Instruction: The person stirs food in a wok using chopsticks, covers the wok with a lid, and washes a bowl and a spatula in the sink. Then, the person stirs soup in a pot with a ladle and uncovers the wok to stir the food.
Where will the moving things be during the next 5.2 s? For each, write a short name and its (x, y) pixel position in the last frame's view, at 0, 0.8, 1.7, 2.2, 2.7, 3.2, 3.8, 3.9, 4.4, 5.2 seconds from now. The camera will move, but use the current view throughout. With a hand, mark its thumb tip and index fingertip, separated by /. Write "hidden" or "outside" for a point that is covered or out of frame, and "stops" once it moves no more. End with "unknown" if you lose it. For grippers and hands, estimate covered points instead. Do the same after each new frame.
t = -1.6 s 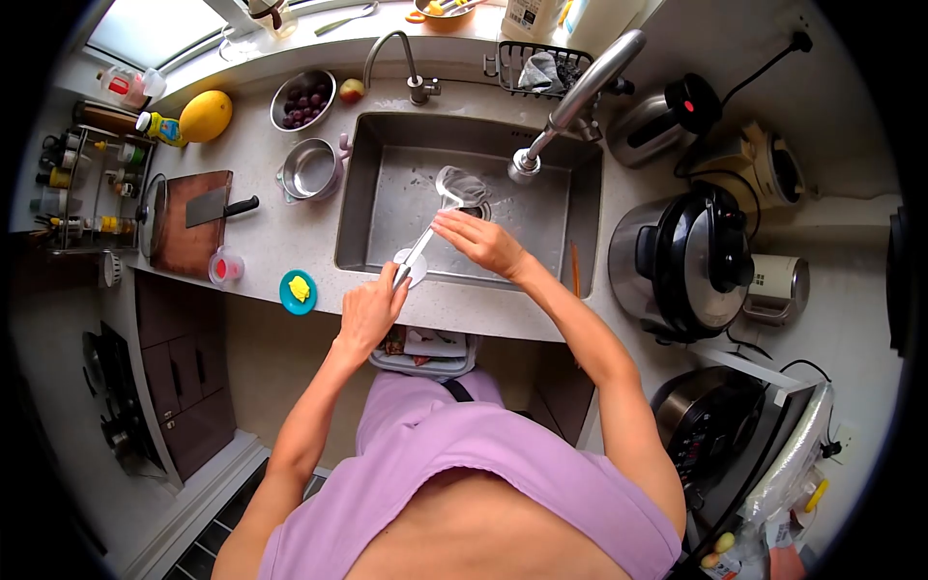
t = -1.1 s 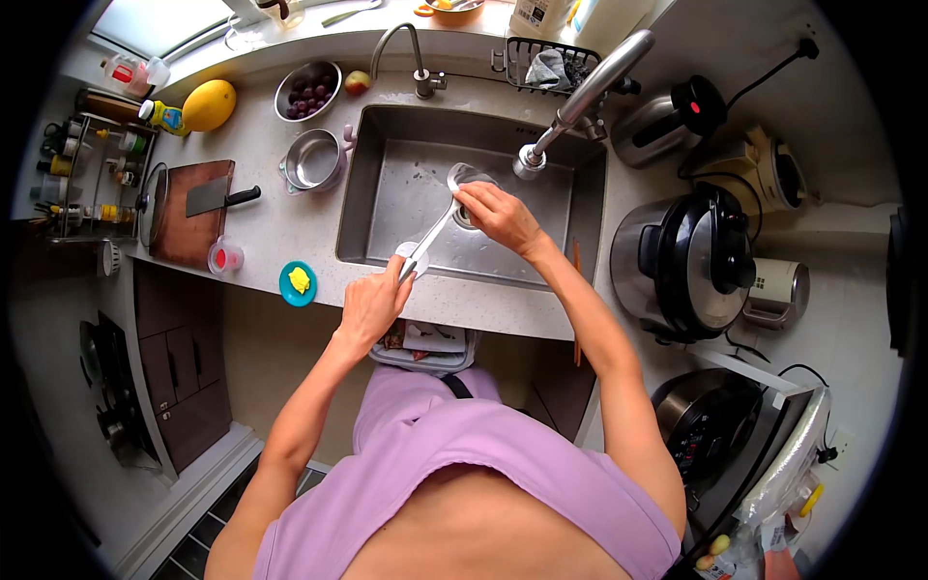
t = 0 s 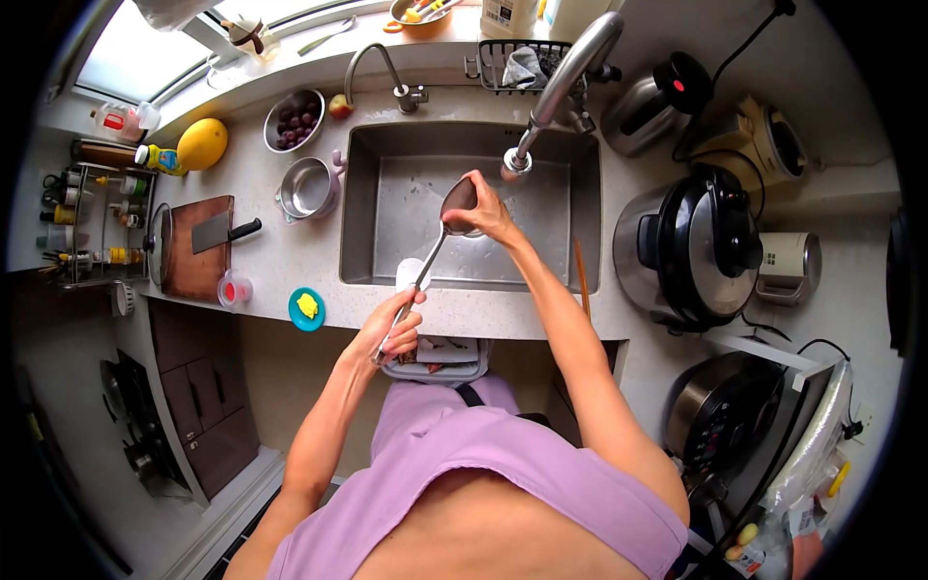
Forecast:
metal spatula: (436, 248) (445, 254) (468, 238) (475, 230) (471, 229) (490, 221) (487, 217) (479, 211) (476, 227) (482, 212)
left hand: (409, 288)/(420, 303) (418, 285)/(424, 300) (446, 271)/(454, 287) (456, 251)/(458, 265) (453, 250)/(456, 263) (468, 241)/(467, 257) (471, 239)/(470, 261) (474, 238)/(463, 258) (465, 258)/(450, 255) (463, 249)/(448, 248)
right hand: (447, 206)/(463, 184) (470, 199)/(480, 186) (567, 150)/(562, 145) (582, 109)/(580, 116) (585, 112)/(583, 121) (508, 175)/(509, 151) (511, 168)/(510, 153) (542, 148)/(520, 157) (482, 188)/(477, 171) (502, 195)/(499, 182)

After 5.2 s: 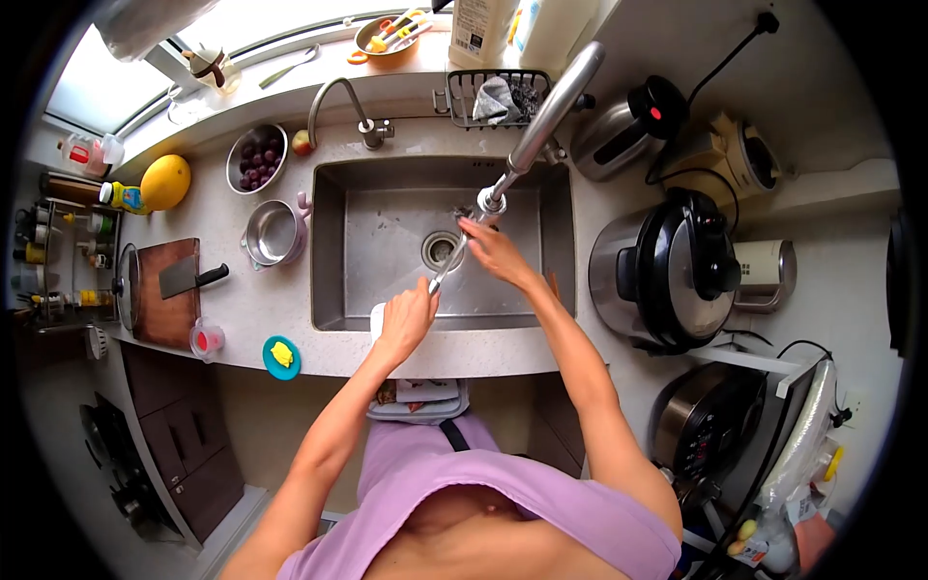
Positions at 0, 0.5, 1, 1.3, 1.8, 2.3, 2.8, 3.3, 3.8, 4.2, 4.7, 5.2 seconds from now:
metal spatula: (455, 254) (445, 253) (459, 261) (467, 259) (452, 252) (445, 263) (457, 250) (461, 263) (474, 261) (473, 259) stops
gray dishcloth: (494, 100) (488, 85) (491, 227) (485, 224) (474, 229) (445, 245) (488, 215) (493, 209) (504, 193) (500, 188) (493, 205) (500, 192)
left hand: (439, 294)/(423, 293) (435, 295)/(419, 300) (443, 301)/(428, 300) (453, 300)/(438, 298) (444, 284)/(428, 286) (449, 274)/(436, 283) (453, 272)/(443, 292) (441, 281)/(448, 298) (452, 281)/(456, 303) (454, 281)/(457, 306) (453, 279)/(458, 302) (457, 273)/(451, 301)
right hand: (474, 234)/(471, 219) (497, 91)/(504, 86) (500, 226)/(499, 216) (484, 210)/(484, 193) (480, 232)/(469, 217) (452, 262)/(447, 255) (490, 214)/(489, 208) (496, 196)/(497, 197) (500, 196)/(499, 195) (500, 191)/(501, 199) (491, 203)/(493, 207) (496, 189)/(504, 181)

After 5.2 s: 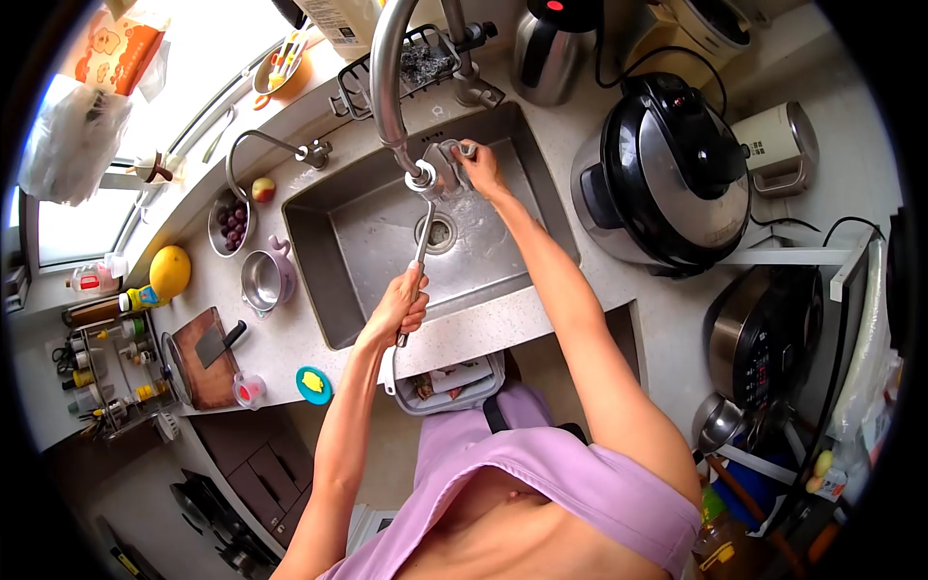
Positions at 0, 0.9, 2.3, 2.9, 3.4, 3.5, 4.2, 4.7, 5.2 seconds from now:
gray dishcloth: (454, 158) (447, 196) (434, 205) (442, 200) (437, 206) (436, 207) (415, 219) (421, 225) (430, 212)
left hand: (416, 261)/(422, 290) (426, 252)/(437, 278) (405, 254)/(387, 265) (414, 252)/(401, 258) (416, 251)/(404, 257) (416, 248)/(404, 254) (418, 240)/(406, 244) stops
right hand: (444, 158)/(451, 146) (441, 175)/(439, 182) (437, 193)/(428, 188) (438, 197)/(430, 191) (432, 208)/(428, 200) (434, 208)/(431, 199) (425, 213)/(421, 209) (428, 221)/(419, 216) (435, 203)/(427, 199)

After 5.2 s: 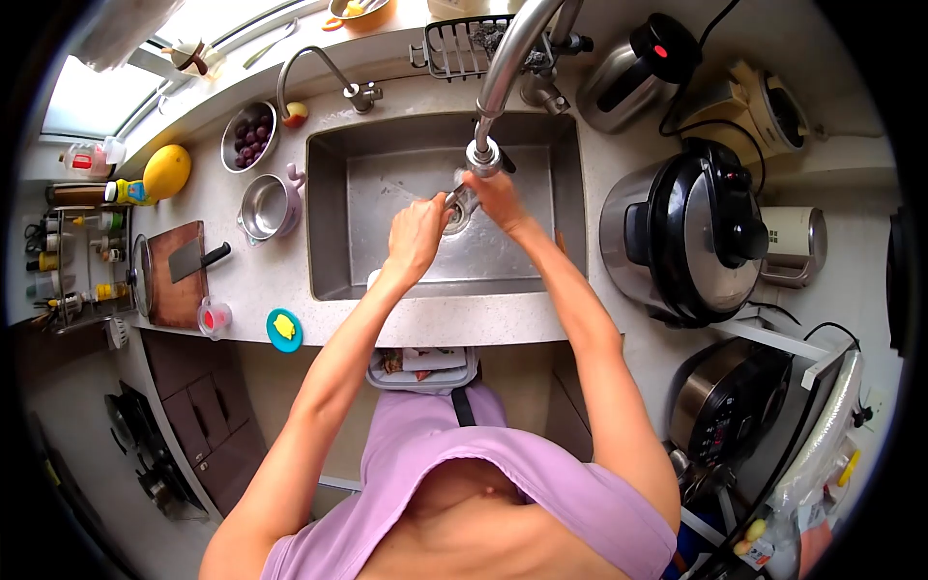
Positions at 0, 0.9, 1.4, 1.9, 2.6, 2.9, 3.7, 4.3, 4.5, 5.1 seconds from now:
metal spatula: (454, 194) (446, 213) (469, 211) (456, 217) (417, 243) (364, 200) (354, 224) (329, 242) (363, 251) (302, 242)
gray dishcloth: (464, 191) (483, 185) (523, 159) (506, 163) (504, 196) (495, 171) (453, 64) stops
left hand: (448, 212)/(438, 209) (436, 237)/(429, 238) (442, 237)/(462, 248) (432, 251)/(447, 265) (395, 267)/(393, 247) (340, 249)/(338, 221) (346, 250)/(343, 230) (331, 270)/(324, 254) (357, 268)/(359, 248) (289, 325)/(266, 303)
right hand: (472, 185)/(467, 177) (504, 174)/(494, 165) (516, 155)/(511, 155) (513, 163)/(525, 159) (509, 176)/(500, 195) (533, 128)/(522, 153) (520, 68)/(517, 46) (431, 260)/(426, 242) (480, 264)/(481, 249) (335, 274)/(320, 249)

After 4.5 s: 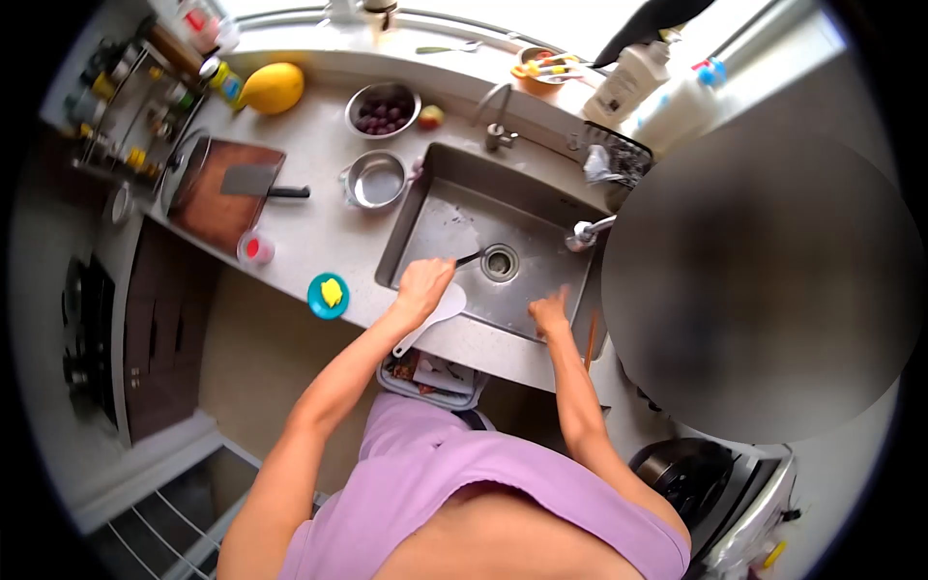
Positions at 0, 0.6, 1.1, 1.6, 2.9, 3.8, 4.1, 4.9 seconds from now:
metal spatula: (460, 262) (470, 232) (244, 288) (117, 332) (71, 188) hidden hidden hidden
left hand: (448, 273)/(456, 259) (413, 291)/(418, 263) (410, 321)/(427, 297) (117, 397)/(111, 395) (70, 176)/(71, 180) (76, 201)/(74, 200) (81, 261)/(83, 268) (64, 292)/(66, 299)
right hand: (528, 314)/(531, 303) (491, 270)/(477, 245) (459, 281)/(453, 297) (135, 303)/(138, 315) (97, 229)/(100, 234) (93, 244)/(97, 248) (95, 254)/(98, 256) (89, 311)/(94, 315)

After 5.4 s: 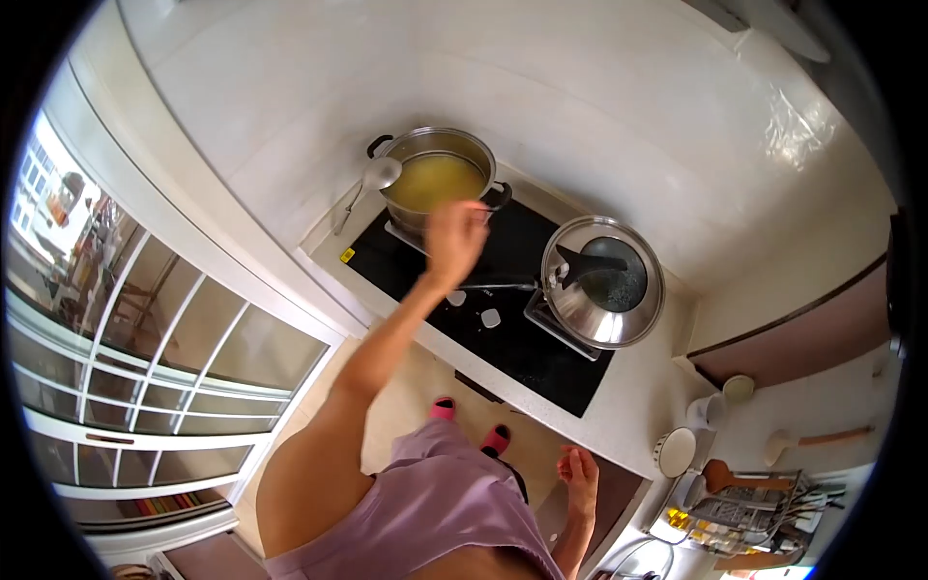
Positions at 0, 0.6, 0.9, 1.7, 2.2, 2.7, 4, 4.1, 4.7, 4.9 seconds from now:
steel ladle: (365, 186) (373, 184) (396, 171) (433, 158) (456, 171) (427, 197) (416, 187) (419, 180) (444, 188) (431, 190)
left hand: (482, 217)/(479, 210) (348, 207)/(345, 204) (362, 220)/(358, 211) (366, 285)/(372, 277) (359, 273)/(364, 264) (368, 274)/(372, 263) (367, 284)/(372, 274) (365, 286)/(369, 276) (373, 311)/(378, 300) (381, 322)/(387, 307)
right hand: (573, 451)/(561, 452) (389, 322)/(383, 323) (353, 251)/(371, 216) (453, 178)/(461, 170) (470, 191)/(470, 193) (449, 212)/(460, 214) (439, 205)/(446, 207) (437, 201)/(442, 202) (451, 218)/(457, 218) (445, 221)/(448, 223)

